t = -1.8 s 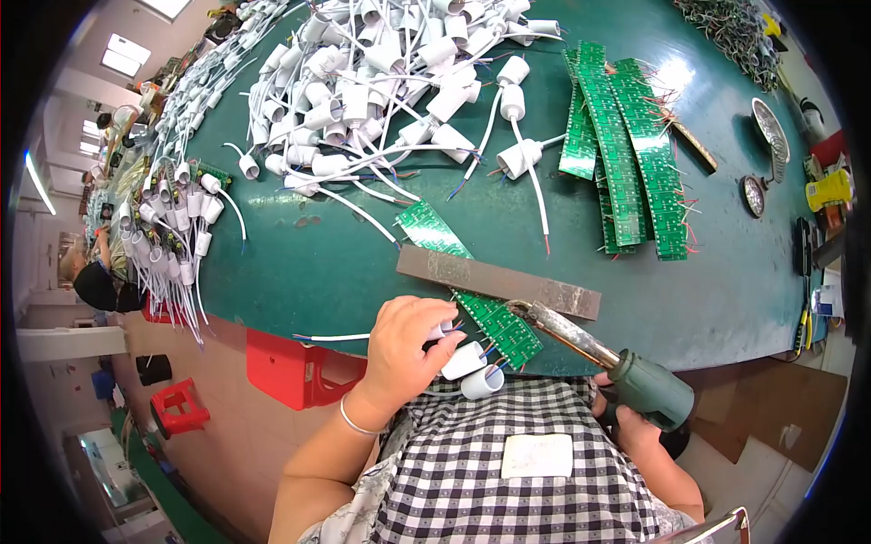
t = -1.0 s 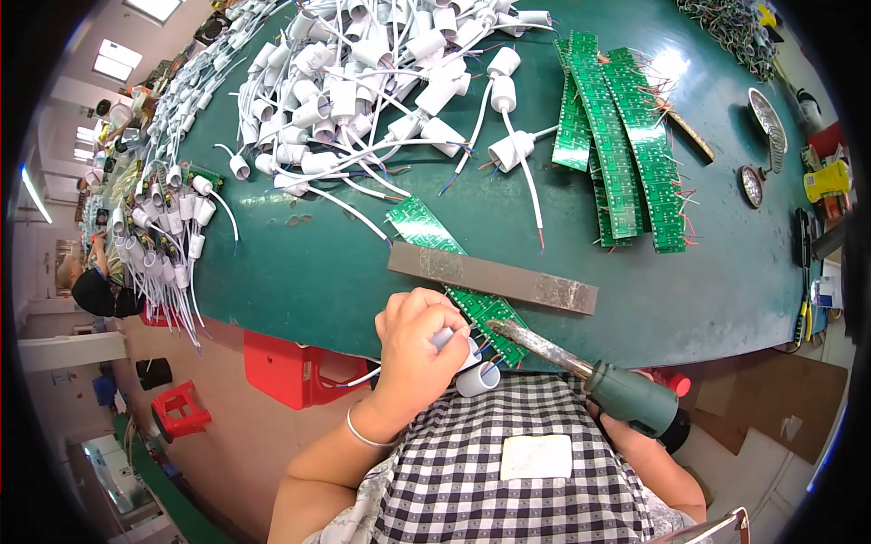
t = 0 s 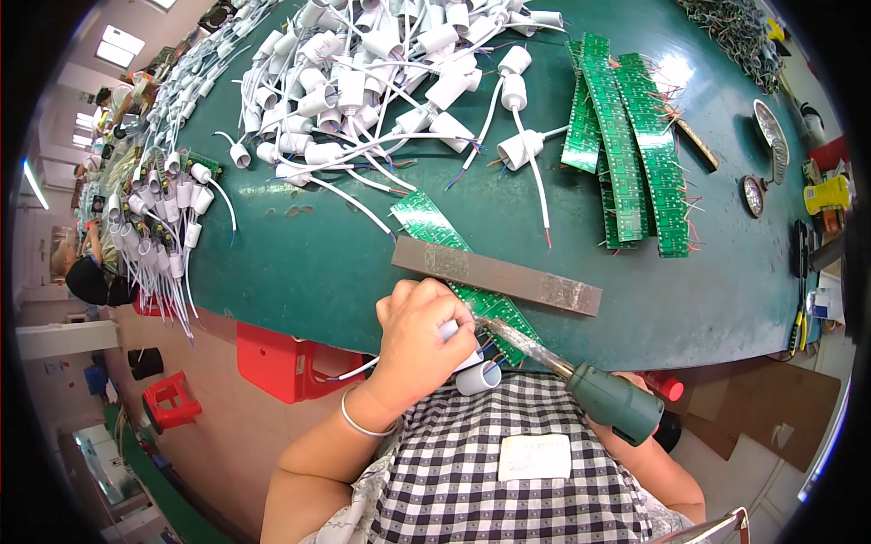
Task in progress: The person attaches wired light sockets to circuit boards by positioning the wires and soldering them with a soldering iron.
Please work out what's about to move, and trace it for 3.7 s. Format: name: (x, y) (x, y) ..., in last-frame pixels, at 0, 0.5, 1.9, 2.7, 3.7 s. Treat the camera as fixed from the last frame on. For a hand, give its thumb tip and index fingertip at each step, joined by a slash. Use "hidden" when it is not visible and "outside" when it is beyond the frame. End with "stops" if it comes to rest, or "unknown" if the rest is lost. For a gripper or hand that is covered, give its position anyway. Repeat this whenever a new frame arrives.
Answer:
green soldering gun: (585, 385) (595, 387) (587, 394) (613, 390) (632, 388)
green circuit board strip: (464, 279) (464, 279) (464, 279) (464, 279) (468, 299)
white wired light socket: (446, 329) (446, 328) (447, 328) (448, 330) (458, 361)
left hand: (465, 333)/(463, 332) (459, 331)/(462, 328) (465, 332)/(464, 331) (465, 334)/(464, 334) (473, 359)/(472, 358)
right hand: (575, 418)/(583, 392) (584, 413)/(586, 394) (578, 414)/(584, 395) (586, 417)/(599, 383) (612, 420)/(614, 384)

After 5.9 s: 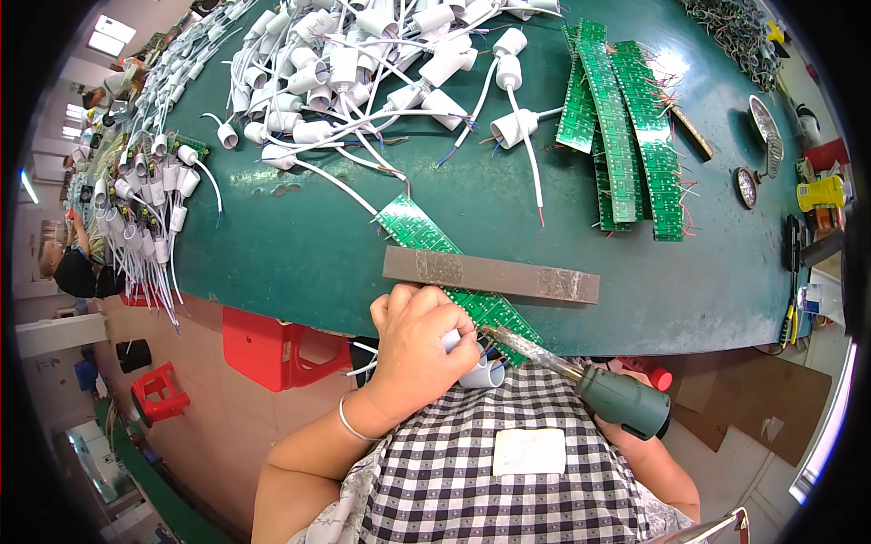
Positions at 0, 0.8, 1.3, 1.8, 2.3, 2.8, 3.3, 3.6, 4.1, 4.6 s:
green soldering gun: (596, 386) (634, 366) (647, 353) (662, 289) (687, 291) (702, 296) (706, 291) (703, 297) (687, 308) (614, 358)
brown metal bar: (491, 275) (491, 275) (491, 275) (491, 275) (520, 258) stops
white wired light socket: (279, 156) (279, 156) (279, 156) (279, 156) (279, 156) (279, 156) (279, 156) (292, 145) (257, 204) (422, 322)
left hand: (463, 340)/(460, 345) (463, 341)/(461, 343) (461, 345)/(456, 325) (400, 280)/(396, 238) (491, 310)/(508, 275) outside (267, 156)/(248, 157) (299, 146)/(277, 142) (281, 212)/(252, 169) (438, 322)/(437, 309)
right hand: (587, 408)/(590, 393) (617, 403)/(606, 367) (631, 395)/(614, 354) (648, 343)/(636, 281) (672, 341)/(662, 294) (687, 342)/(678, 298) (686, 342)/(680, 294) (683, 343)/(677, 294) (666, 359)/(657, 304) (600, 396)/(592, 360)

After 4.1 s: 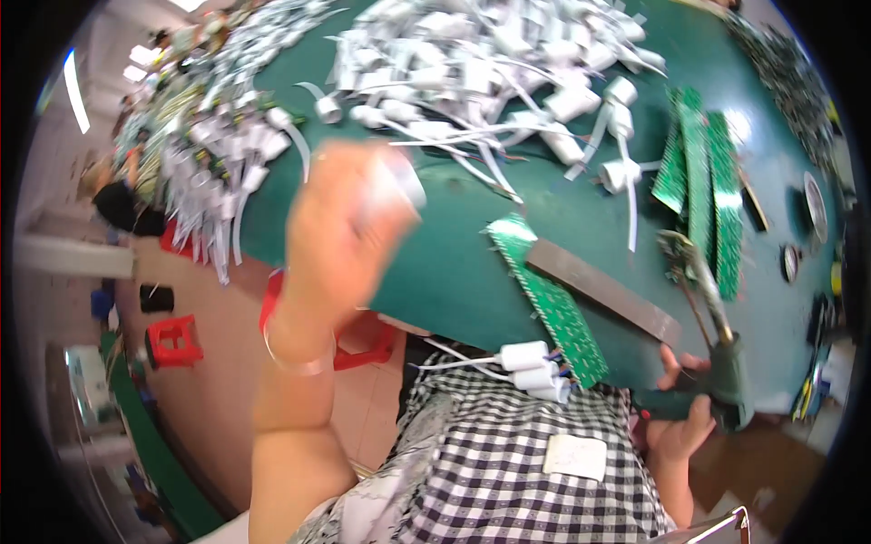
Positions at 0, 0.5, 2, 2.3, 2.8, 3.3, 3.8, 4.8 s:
green soldering gun: (727, 359) (657, 395) (627, 410) (626, 409) (633, 413) stops
white wired light socket: (397, 188) (503, 333) (512, 337) stops
left hand: (413, 202)/(390, 152) (516, 336)/(517, 324) (521, 335)/(520, 341) stops
right hand: (703, 400)/(702, 353) (640, 427)/(637, 394) (621, 425)/(622, 414) (613, 433)/(622, 414) (619, 439)/(629, 415) (622, 429)/(628, 413) (620, 428)/(626, 409) (613, 433)/(622, 414)

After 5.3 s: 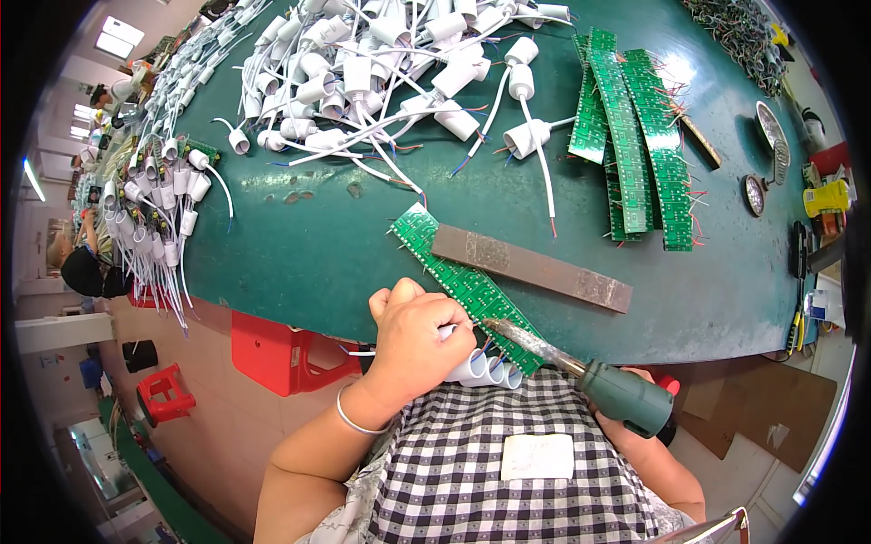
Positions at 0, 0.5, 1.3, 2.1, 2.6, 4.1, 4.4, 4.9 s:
green soldering gun: (599, 382) (610, 384) (616, 371) (653, 347) (664, 337) (609, 384) (599, 387) (591, 389)
white wired light socket: (446, 330) (449, 331) (449, 335) (465, 363) stops
white wired light socket: (325, 140) (325, 140) (325, 140) (326, 139) (319, 197) (438, 342) stops
left hand: (462, 328)/(459, 332) (464, 330)/(462, 334) (464, 332)/(461, 336) (350, 141)/(346, 124) (315, 255)/(323, 246) (449, 337)/(448, 338) (454, 338)/(453, 340) (457, 340)/(454, 344)
right hand: (587, 406)/(593, 394) (586, 411)/(595, 390) (597, 401)/(596, 378) (638, 388)/(632, 342) (651, 375)/(636, 343) (589, 410)/(594, 393) (585, 414)/(594, 391) (581, 417)/(587, 395)

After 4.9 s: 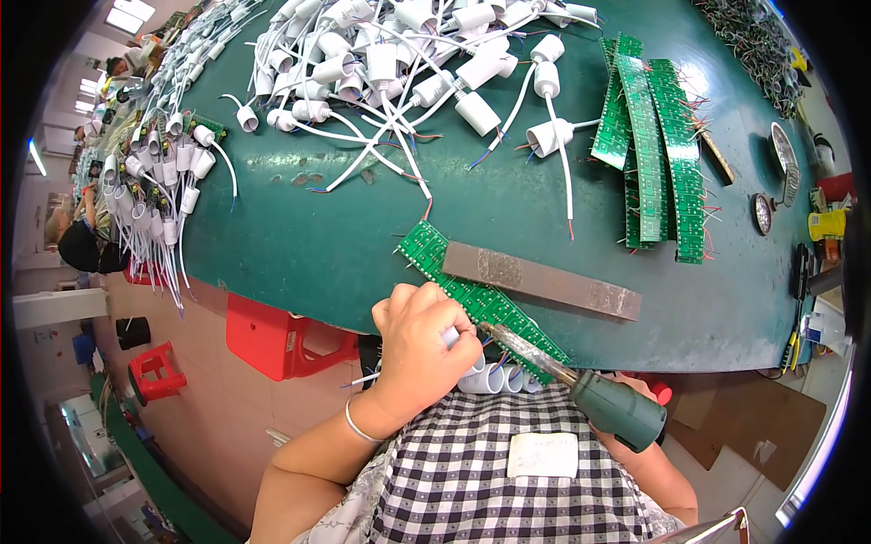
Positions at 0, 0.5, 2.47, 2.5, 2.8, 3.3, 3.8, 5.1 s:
green soldering gun: (592, 393) (616, 386) (589, 389) (589, 389) (617, 380) (646, 351) (646, 352) (603, 376)
white wired light socket: (382, 63) (382, 63) (382, 63) (382, 63) (382, 63) (382, 63) (346, 31) (431, 324)
left hand: (464, 336)/(461, 340) (461, 334)/(461, 334) (462, 331)/(455, 328) (462, 331)/(455, 328) (462, 330)/(456, 326) (412, 238)/(394, 225) (369, 31)/(342, 13) (444, 323)/(446, 320)
right hand: (581, 420)/(588, 399) (590, 410)/(599, 388) (581, 416)/(585, 395) (581, 416)/(586, 396) (595, 406)/(599, 385) (636, 392)/(619, 358) (633, 393)/(621, 355) (582, 407)/(589, 384)

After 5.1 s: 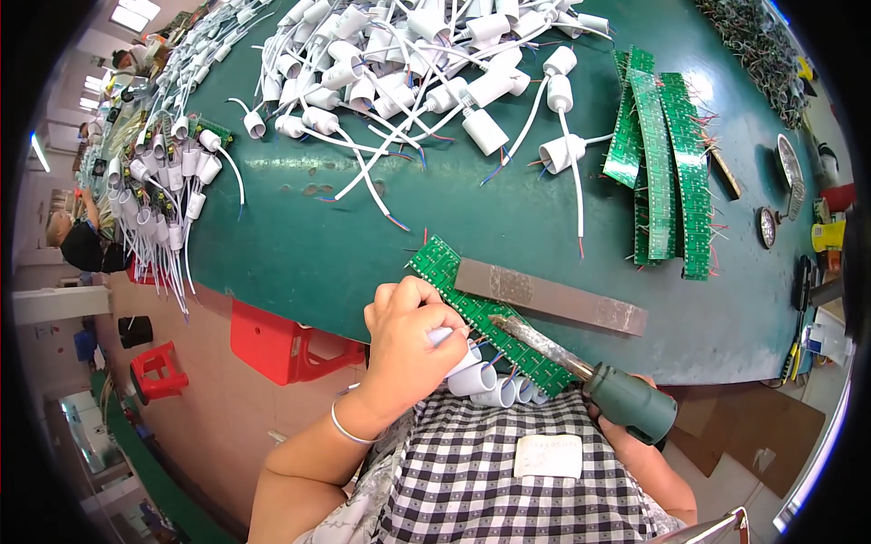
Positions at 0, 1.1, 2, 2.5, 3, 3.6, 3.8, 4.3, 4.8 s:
green soldering gun: (607, 388) (598, 390) (592, 389) (589, 387) (588, 389) (640, 352) (649, 354) (613, 372) (590, 377)
right hand: (585, 417)/(593, 395) (584, 415)/(591, 392) (581, 419)/(598, 384) (583, 415)/(591, 390) (583, 414)/(589, 396) (627, 397)/(621, 349) (633, 401)/(628, 352) (594, 409)/(604, 372) (581, 411)/(586, 388)

